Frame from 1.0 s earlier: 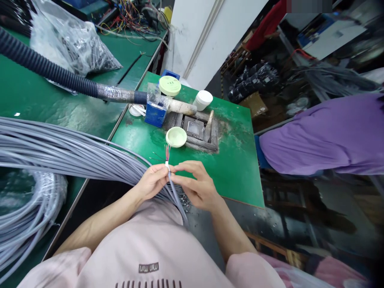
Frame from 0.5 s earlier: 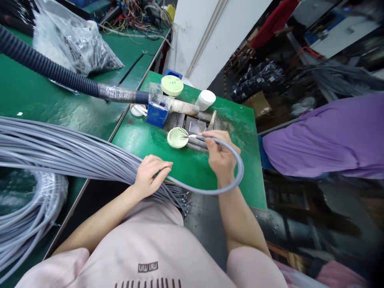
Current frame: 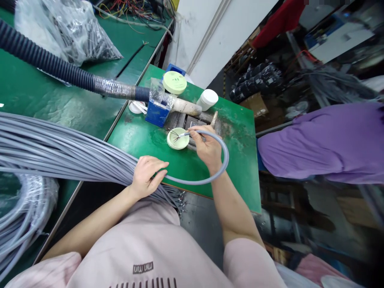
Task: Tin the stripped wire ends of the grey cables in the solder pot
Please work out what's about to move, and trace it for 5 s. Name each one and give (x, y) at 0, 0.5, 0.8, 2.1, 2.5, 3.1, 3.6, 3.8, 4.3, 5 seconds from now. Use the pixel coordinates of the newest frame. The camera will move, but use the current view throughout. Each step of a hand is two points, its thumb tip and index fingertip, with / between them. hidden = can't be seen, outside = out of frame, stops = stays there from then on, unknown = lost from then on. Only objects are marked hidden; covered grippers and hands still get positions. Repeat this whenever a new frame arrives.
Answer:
single grey cable with stripped wire ends: (216, 175) (223, 173) (216, 158) (203, 220) (198, 198) (198, 198) (194, 180) (196, 175) (213, 189) (210, 173)
left hand: (165, 171)/(169, 166) (163, 171)/(166, 162) (164, 171)/(167, 162) (188, 181)/(193, 182) (196, 196)/(195, 196) (188, 180)/(184, 180) (185, 177)/(182, 177) (186, 174)/(183, 174) (195, 178)/(194, 178) (194, 175)/(194, 176)
right hand: (192, 131)/(187, 132) (215, 122)/(209, 124) (222, 118)/(217, 121) (201, 201)/(191, 197) (193, 197)/(195, 208) (186, 197)/(186, 192) (188, 177)/(187, 181) (189, 171)/(190, 176) (204, 144)/(207, 149) (204, 132)/(207, 135)

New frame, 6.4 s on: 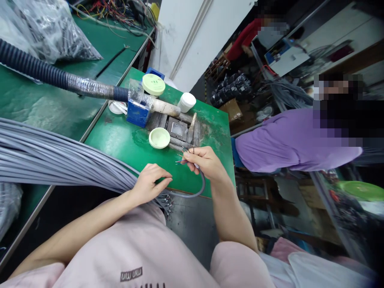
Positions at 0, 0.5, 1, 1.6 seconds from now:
right hand: (182, 154)/(185, 165) (182, 159)/(183, 169) (180, 166)/(180, 177) (181, 169)/(181, 178)

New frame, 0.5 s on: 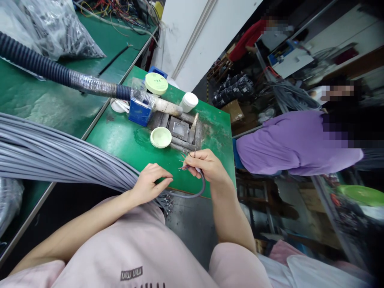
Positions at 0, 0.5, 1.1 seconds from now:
right hand: (184, 159)/(185, 169) (182, 166)/(181, 177) (183, 168)/(182, 178)

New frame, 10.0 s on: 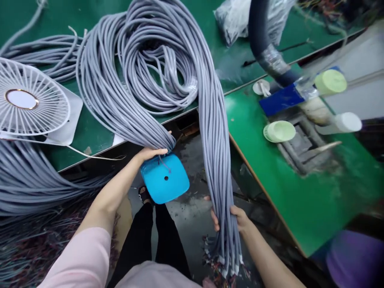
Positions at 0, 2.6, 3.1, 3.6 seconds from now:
coiled bundle of grey cables: (195, 80) (197, 63) (192, 58) (193, 42)
right hand: (229, 208)/(202, 196) (198, 199)/(176, 180) (199, 200)/(177, 186) (194, 199)/(170, 178)

